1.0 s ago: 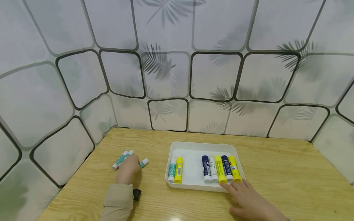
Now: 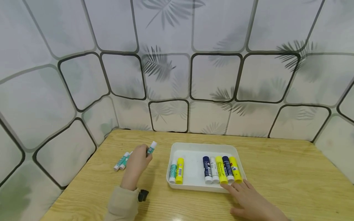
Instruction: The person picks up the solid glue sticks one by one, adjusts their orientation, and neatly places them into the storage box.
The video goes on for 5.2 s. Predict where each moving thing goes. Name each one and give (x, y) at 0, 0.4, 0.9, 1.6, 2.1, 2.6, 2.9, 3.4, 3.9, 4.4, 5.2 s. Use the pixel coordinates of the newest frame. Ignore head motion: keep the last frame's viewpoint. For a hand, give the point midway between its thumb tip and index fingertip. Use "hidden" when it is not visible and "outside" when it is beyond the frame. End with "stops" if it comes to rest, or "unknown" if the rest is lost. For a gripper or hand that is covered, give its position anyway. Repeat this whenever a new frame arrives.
small teal and white glue stick: (150, 150) (156, 146) (172, 149) (190, 162) hidden hidden hidden hidden (191, 175) stops
left hand: (150, 154) (156, 147) (173, 151) (188, 167) (189, 172) (188, 171) (187, 171) (187, 171) (190, 166) (185, 157) (159, 155)

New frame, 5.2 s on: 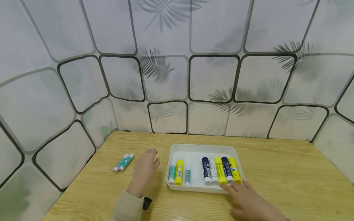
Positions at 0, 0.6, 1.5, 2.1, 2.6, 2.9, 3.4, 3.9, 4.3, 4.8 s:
small teal and white glue stick: (127, 162) (127, 162) (127, 162) (129, 159) (132, 161) (134, 163) (137, 164) (138, 164) (138, 164) (139, 161)
left hand: (158, 156) (138, 157) (129, 157) (129, 161) (130, 164) (132, 165) (135, 166) (138, 166) (138, 166) (140, 163)

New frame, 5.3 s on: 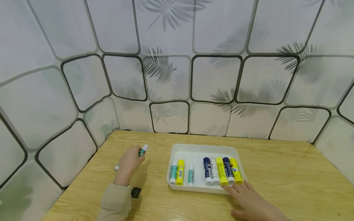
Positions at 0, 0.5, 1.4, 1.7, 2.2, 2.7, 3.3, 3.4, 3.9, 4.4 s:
small teal and white glue stick: (142, 153) (146, 149) (177, 151) (191, 158) (199, 167) hidden hidden hidden hidden hidden
left hand: (143, 154) (147, 148) (178, 151) (191, 160) (198, 171) (198, 174) (196, 173) (196, 171) stops

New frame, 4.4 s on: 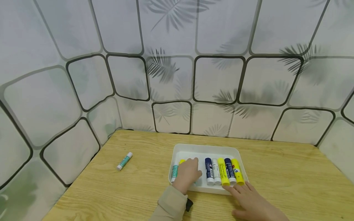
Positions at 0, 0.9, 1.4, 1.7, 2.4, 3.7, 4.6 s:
small teal and white glue stick: (125, 161) (125, 161) (125, 161) (126, 160) (127, 158) (133, 162) (141, 163)
left hand: (198, 169) (181, 153) (151, 155) (138, 155) (127, 157) (130, 168) (141, 165)

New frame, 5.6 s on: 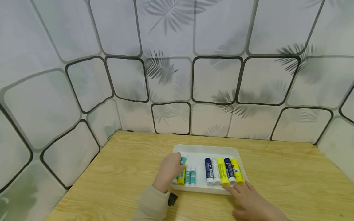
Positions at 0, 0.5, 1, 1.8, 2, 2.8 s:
small teal and white glue stick: (183, 161) (199, 170) (202, 174) (198, 176) stops
left hand: (182, 165) (198, 174) (200, 175) (200, 178) (196, 183) (191, 194)

